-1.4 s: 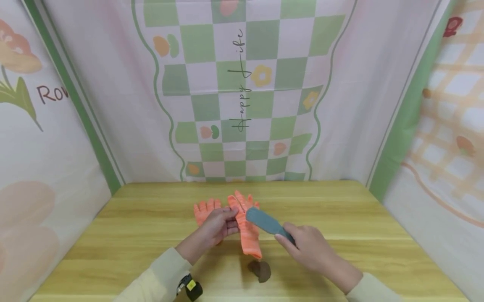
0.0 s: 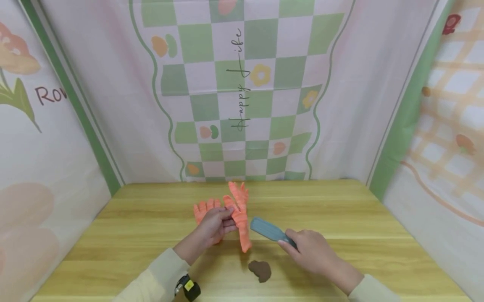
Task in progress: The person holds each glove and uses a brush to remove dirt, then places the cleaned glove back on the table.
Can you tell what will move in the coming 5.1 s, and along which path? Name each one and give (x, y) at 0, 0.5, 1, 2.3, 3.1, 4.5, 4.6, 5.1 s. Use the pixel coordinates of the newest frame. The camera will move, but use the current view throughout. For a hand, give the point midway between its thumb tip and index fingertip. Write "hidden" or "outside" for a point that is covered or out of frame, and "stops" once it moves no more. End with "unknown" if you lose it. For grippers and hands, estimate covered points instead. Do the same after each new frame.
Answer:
blue-gray cleaning brush: (275, 233) (279, 226) (267, 222) (279, 229) (265, 221) (278, 225) (276, 225) (264, 228)
right hand: (294, 245) (299, 239) (287, 235) (299, 242) (286, 235) (299, 239) (297, 238) (286, 240)

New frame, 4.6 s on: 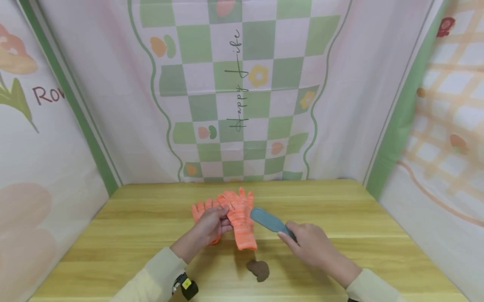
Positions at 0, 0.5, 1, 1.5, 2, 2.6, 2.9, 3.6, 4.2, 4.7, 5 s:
blue-gray cleaning brush: (274, 224) (262, 227) (267, 225) (276, 226) (265, 224) (267, 227) (276, 227) (265, 219) (261, 227) (275, 231) (273, 223)
right hand: (295, 237) (283, 239) (288, 237) (295, 236) (286, 236) (286, 237) (295, 236) (286, 233) (282, 239) (294, 241) (294, 236)

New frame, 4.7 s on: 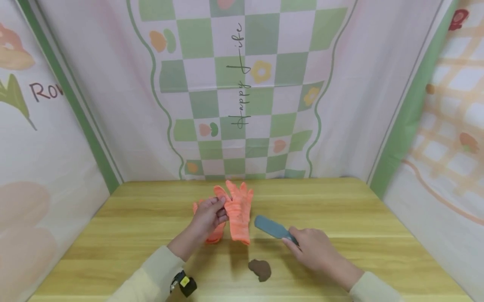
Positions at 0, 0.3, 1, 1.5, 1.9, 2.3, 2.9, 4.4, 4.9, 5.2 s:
orange knit glove: (238, 211) (240, 212) (240, 213) (238, 212) (240, 212) (244, 217) (249, 219) (256, 224) (258, 229) (261, 230)
blue-gray cleaning brush: (277, 231) (275, 222) (263, 226) (282, 222) (274, 209) (269, 203) (254, 206) (258, 203) (262, 200) (263, 201)
left hand: (236, 201) (239, 203) (243, 205) (237, 200) (242, 205) (249, 210) (258, 210) (260, 211) stops
right hand: (297, 241) (297, 236) (284, 238) (300, 235) (290, 225) (282, 218) (263, 220) (268, 216) (270, 216) (273, 218)

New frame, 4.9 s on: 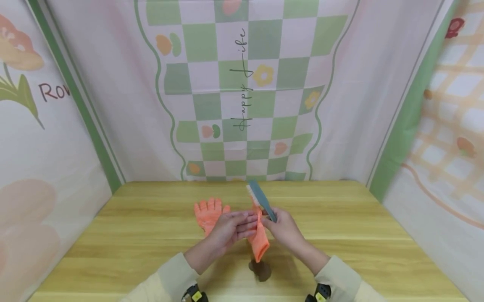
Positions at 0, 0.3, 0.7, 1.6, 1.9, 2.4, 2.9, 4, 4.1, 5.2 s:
orange knit glove: (259, 230) (262, 230) (263, 221) (258, 217) (257, 217) (254, 218) (249, 218) (250, 221) (249, 221) (246, 223)
blue-gray cleaning brush: (263, 201) (264, 202) (271, 197) (276, 193) (276, 195) (277, 200) (280, 202) (260, 218) (260, 219) (267, 225)
left hand: (262, 213) (262, 214) (258, 220) (257, 214) (252, 212) (250, 209) (248, 210) (244, 212) (245, 212) (249, 215)
right hand: (271, 216) (273, 218) (279, 213) (280, 209) (280, 211) (285, 216) (291, 219) (274, 233) (275, 233) (283, 240)

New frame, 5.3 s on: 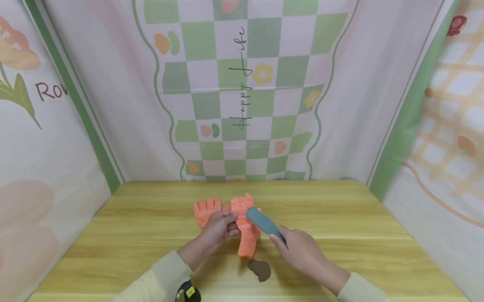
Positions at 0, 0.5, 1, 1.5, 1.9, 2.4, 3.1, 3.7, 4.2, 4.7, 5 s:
orange knit glove: (246, 223) (245, 219) (249, 223) (246, 220) (243, 222) (241, 221) (245, 222) (237, 218) (243, 222) (241, 223) (237, 219)
blue-gray cleaning brush: (267, 226) (277, 216) (260, 218) (263, 221) (266, 223) (270, 219) (259, 221) (273, 223) (259, 217) (260, 222) (270, 226)
left hand: (248, 215) (246, 211) (250, 211) (246, 211) (246, 213) (242, 211) (243, 213) (233, 211) (241, 212) (241, 212) (234, 209)
right hand: (284, 240) (293, 231) (278, 233) (280, 236) (283, 238) (287, 235) (276, 237) (290, 238) (276, 234) (277, 238) (287, 240)

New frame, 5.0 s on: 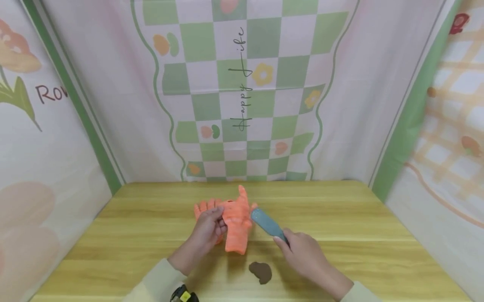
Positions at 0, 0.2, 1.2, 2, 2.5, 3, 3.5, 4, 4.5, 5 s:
orange knit glove: (237, 221) (237, 221) (240, 225) (235, 220) (237, 223) (246, 218) (253, 213) (256, 214) (255, 218) (256, 222)
blue-gray cleaning brush: (271, 227) (275, 220) (256, 223) (289, 221) (290, 227) (295, 228) (300, 230) stops
left hand: (235, 211) (231, 210) (242, 212) (233, 207) (235, 210) (243, 207) (251, 201) (255, 200) (255, 204) (253, 210)
right hand: (288, 241) (291, 237) (274, 239) (307, 236) (307, 241) (312, 244) (318, 246) (319, 246) (318, 248) (316, 249)

